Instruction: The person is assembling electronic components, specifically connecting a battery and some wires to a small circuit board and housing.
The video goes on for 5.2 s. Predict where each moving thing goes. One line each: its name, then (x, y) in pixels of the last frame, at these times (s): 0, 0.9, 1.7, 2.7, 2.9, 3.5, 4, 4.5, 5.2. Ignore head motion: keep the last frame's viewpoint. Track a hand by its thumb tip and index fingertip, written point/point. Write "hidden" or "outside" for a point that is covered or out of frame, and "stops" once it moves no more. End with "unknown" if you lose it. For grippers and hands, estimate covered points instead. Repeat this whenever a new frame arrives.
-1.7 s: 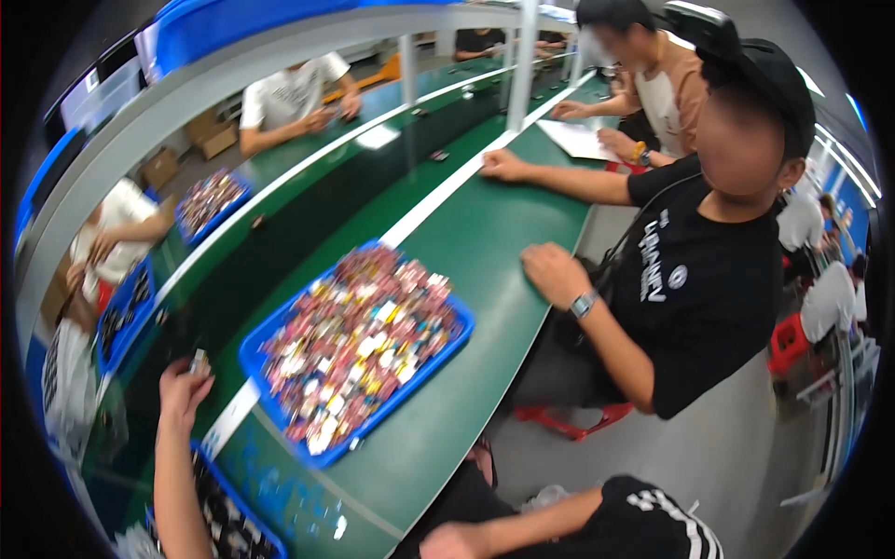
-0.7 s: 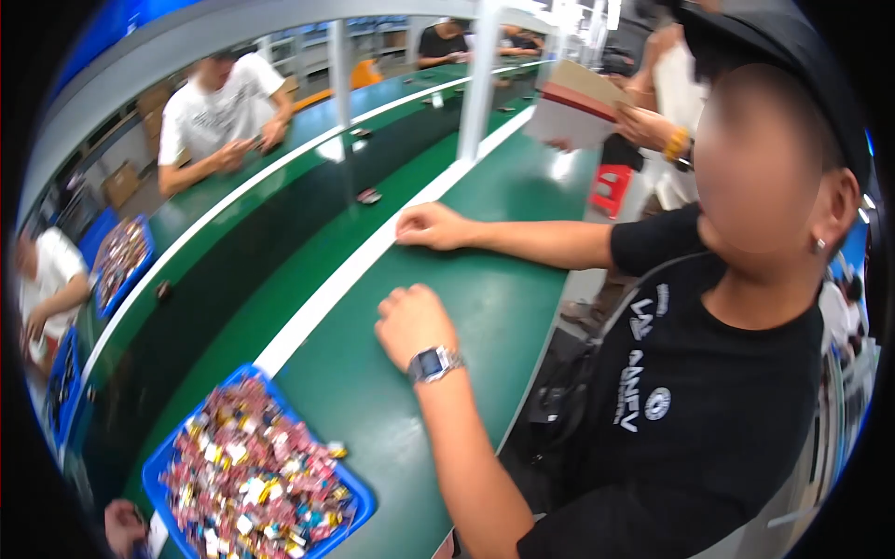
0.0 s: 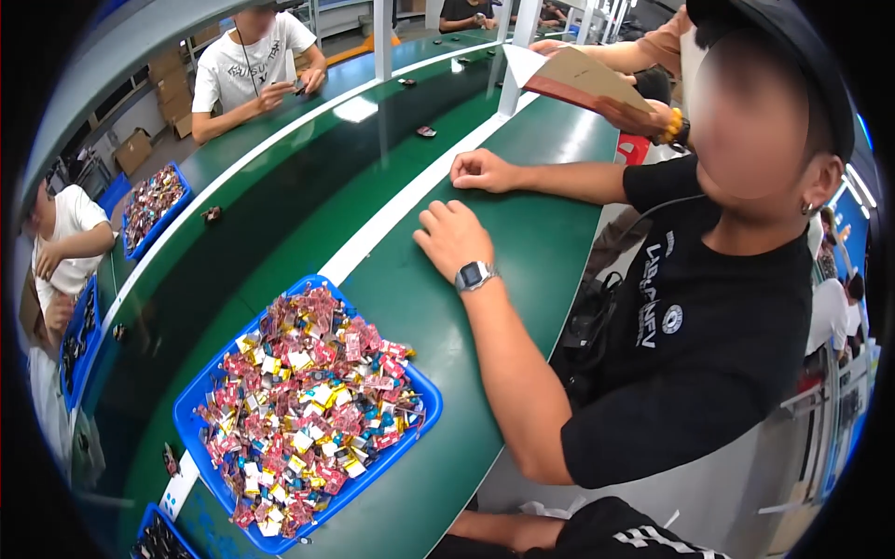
blue tray of red circuit boards: (308, 412) (308, 412) (308, 412) (308, 412) (295, 397) (303, 407) (301, 430) (307, 444) (280, 463)
left hand: outside outside (172, 558)/outside (184, 554)/outside (182, 550)/outside (181, 550)/(181, 555) (170, 537)/(163, 535) (170, 537)/(148, 521) (132, 519)/(134, 506)
right hand: (506, 411)/(505, 404) (501, 397)/(501, 383) (401, 515)/(389, 498) (360, 554)/(340, 546) (335, 483)/(304, 473) (302, 494)/(300, 490) (361, 496)/(326, 495) (396, 515)/(360, 520) (306, 494)/(305, 488)

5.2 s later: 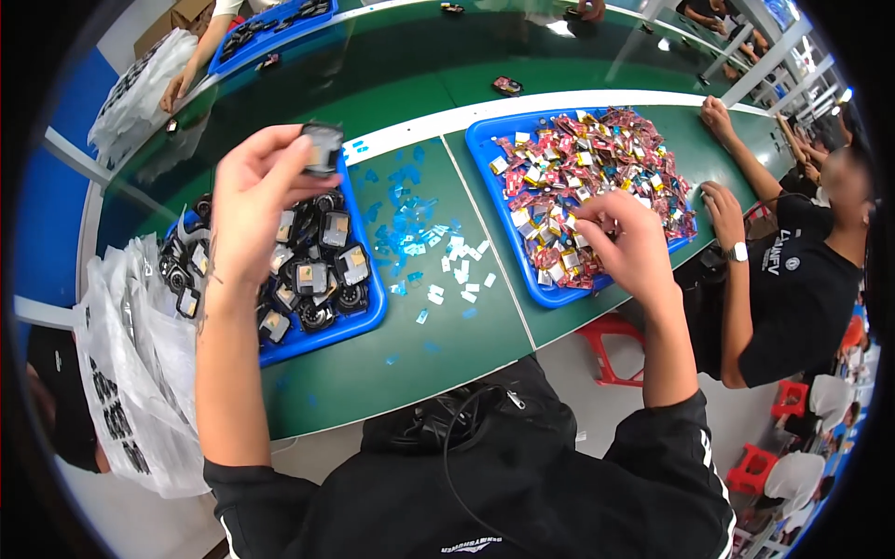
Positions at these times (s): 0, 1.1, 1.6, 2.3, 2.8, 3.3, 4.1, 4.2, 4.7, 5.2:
black plastic housing: (320, 150) (383, 183) (383, 202) (418, 192) (397, 190) (370, 177) (378, 182) (376, 183) (417, 237) (426, 257)
red circuit board with battery and wires: (575, 224) (569, 197) (564, 190) (459, 208) (495, 235) (420, 201) (435, 187) (439, 186) (464, 215) (463, 228)
left hand: (309, 141)/(318, 136) (400, 187)/(396, 164) (390, 199)/(394, 173) (446, 235)/(442, 219) (428, 208)/(435, 206) (388, 178)/(407, 179) (401, 184)/(418, 194) (402, 184)/(419, 192) (447, 277)/(451, 247) (442, 257)/(455, 247)
right hand: (583, 229)/(589, 223) (579, 205)/(573, 187) (565, 189)/(567, 178) (457, 208)/(467, 199) (481, 224)/(476, 216) (413, 238)/(411, 184) (469, 196)/(464, 196) (470, 192)/(468, 193) (483, 176)/(479, 186) (484, 200)/(473, 201)

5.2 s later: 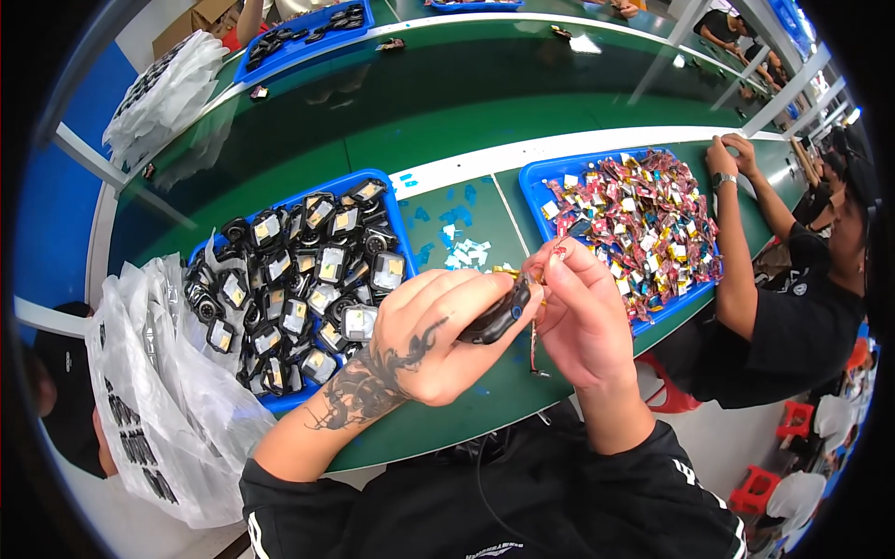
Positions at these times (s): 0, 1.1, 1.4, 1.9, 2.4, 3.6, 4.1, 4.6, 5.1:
black plastic housing: (496, 313) (489, 275) (485, 273) (494, 284) (439, 273) (487, 268) (489, 279) (520, 262) (521, 269)
red circuit board with battery and wires: (536, 286) (557, 298) (522, 281) (543, 266) (482, 299) (574, 306) (513, 292) (561, 298) (520, 321)
left hand: (508, 311)/(530, 307) (519, 311)/(510, 296) (520, 302)/(511, 294) (517, 318)/(516, 297) (471, 307)/(471, 288) (502, 283)/(499, 241) (484, 301)/(478, 237) (506, 285)/(510, 240) (507, 300)/(518, 253)
right hand: (558, 261)/(546, 261) (614, 237)/(622, 209) (610, 258)/(602, 222) (556, 268)/(539, 244) (491, 314)/(488, 292) (585, 289)/(588, 272) (510, 311)/(506, 296) (563, 300)/(561, 279) (530, 293)/(536, 285)

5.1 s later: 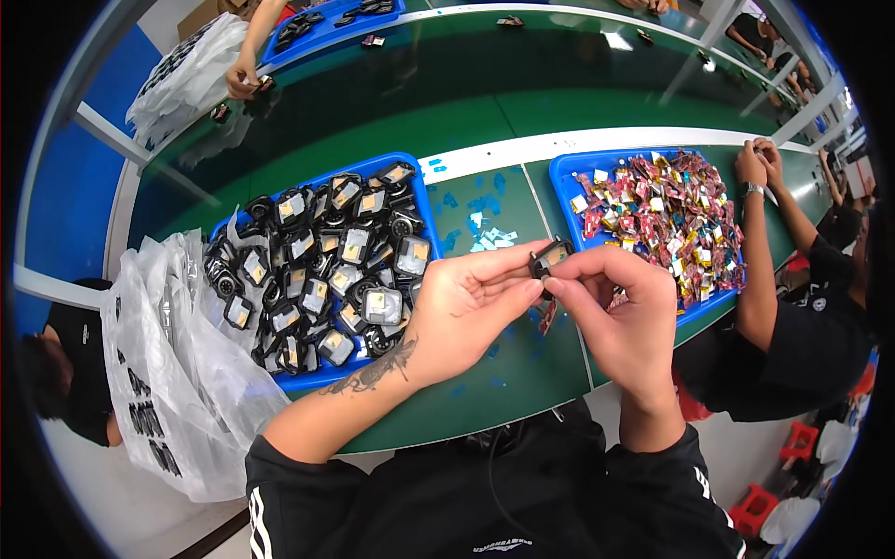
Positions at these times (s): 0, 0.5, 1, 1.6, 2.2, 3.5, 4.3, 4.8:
black plastic housing: (550, 260) (551, 263) (552, 270) (560, 286) (555, 283) (536, 290) (545, 280) (552, 275)
left hand: (534, 288)/(548, 243) (537, 294)/(549, 247) (535, 302)/(543, 256) (532, 308)/(549, 267) (527, 298)/(543, 259) (517, 319)/(541, 296) (542, 310)/(550, 275) (543, 309)/(555, 266)
right hand: (557, 284)/(563, 277) (560, 282)/(561, 273) (559, 290)/(565, 288) (563, 288)/(599, 263) (550, 293)/(577, 265) (563, 309)/(560, 302) (561, 302)/(584, 276) (562, 300)/(593, 296)

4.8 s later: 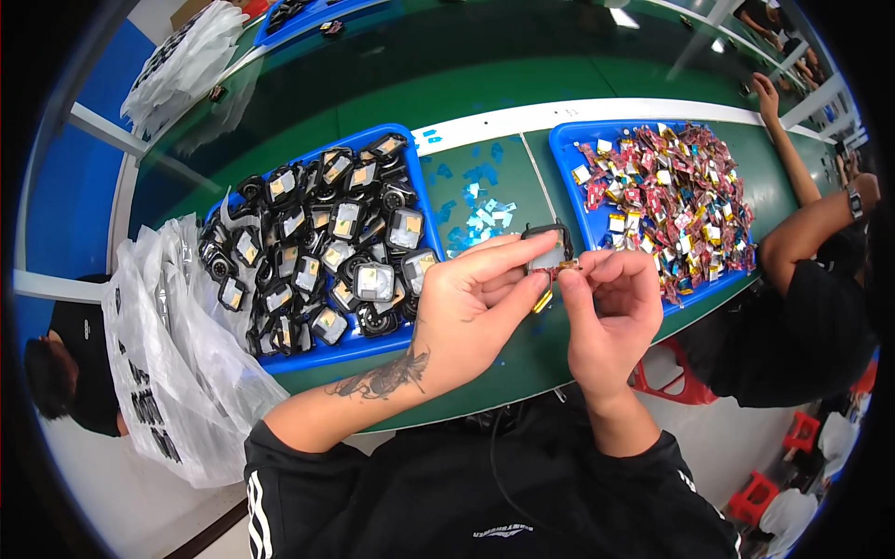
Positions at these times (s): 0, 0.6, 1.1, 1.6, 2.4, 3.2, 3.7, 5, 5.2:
black plastic housing: (547, 249) (525, 247) (515, 233) (513, 243) (525, 258) (545, 275) (542, 278) (528, 259) (529, 260)
red circuit board with battery and wires: (554, 274) (538, 259) (528, 246) (538, 256) (552, 271) (558, 289) (563, 293) (556, 286) (557, 287)
left hand: (538, 285)/(550, 239) (523, 266)/(534, 221) (513, 255)/(518, 206) (523, 267)/(529, 207) (535, 283)/(538, 220) (535, 300)/(556, 238) (552, 306)/(568, 272) (542, 296)/(561, 254) (541, 298)/(560, 255)
right hand: (559, 276)/(592, 271) (580, 239)/(598, 208) (570, 155)/(572, 151) (597, 186)/(599, 186) (573, 252)/(575, 245) (571, 279)/(582, 264) (577, 282)/(591, 272) (575, 268)/(589, 261) (578, 270)/(589, 261)

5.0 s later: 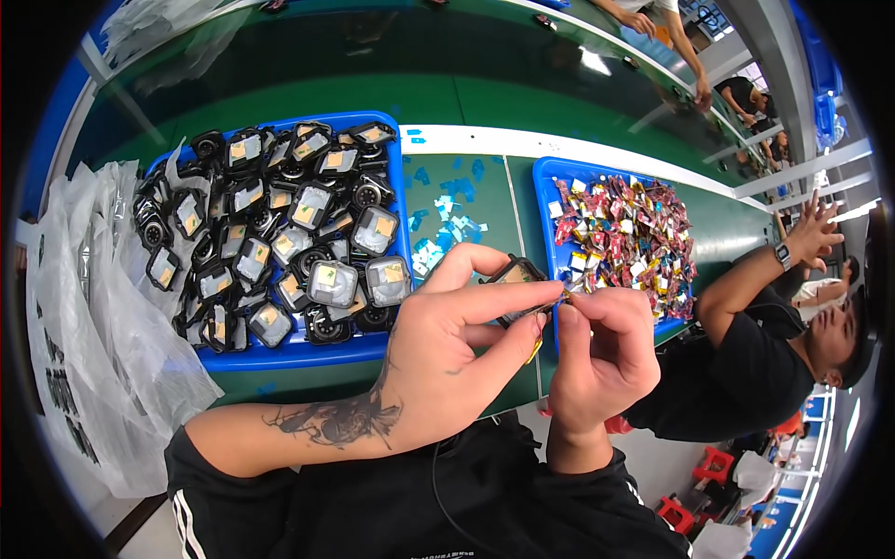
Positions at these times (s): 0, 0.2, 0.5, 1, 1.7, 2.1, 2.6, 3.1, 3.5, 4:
black plastic housing: (516, 286) (517, 287) (519, 285) (521, 292) (518, 295) (530, 287) (526, 281) (513, 277) (510, 108) (512, 106)
red circuit board with battery and wires: (536, 316) (537, 317) (539, 316) (542, 327) (534, 325) (532, 314) (525, 303) (523, 293) (511, 121) (514, 113)
left hand: (527, 325)/(554, 287) (526, 327)/(553, 288) (528, 329)/(556, 288) (525, 339)/(559, 308) (526, 334)/(557, 300) (533, 334)/(556, 250) (525, 324)/(546, 252) (517, 306)/(531, 253) (405, 554)/outside unknown
right hand: (557, 302)/(579, 298) (559, 303)/(579, 298) (559, 304)/(579, 299) (563, 320)/(581, 309) (568, 328)/(579, 303) (551, 319)/(562, 310) (550, 307)/(557, 309) (522, 301)/(559, 270) (520, 111)/(533, 94) (515, 89)/(536, 75)

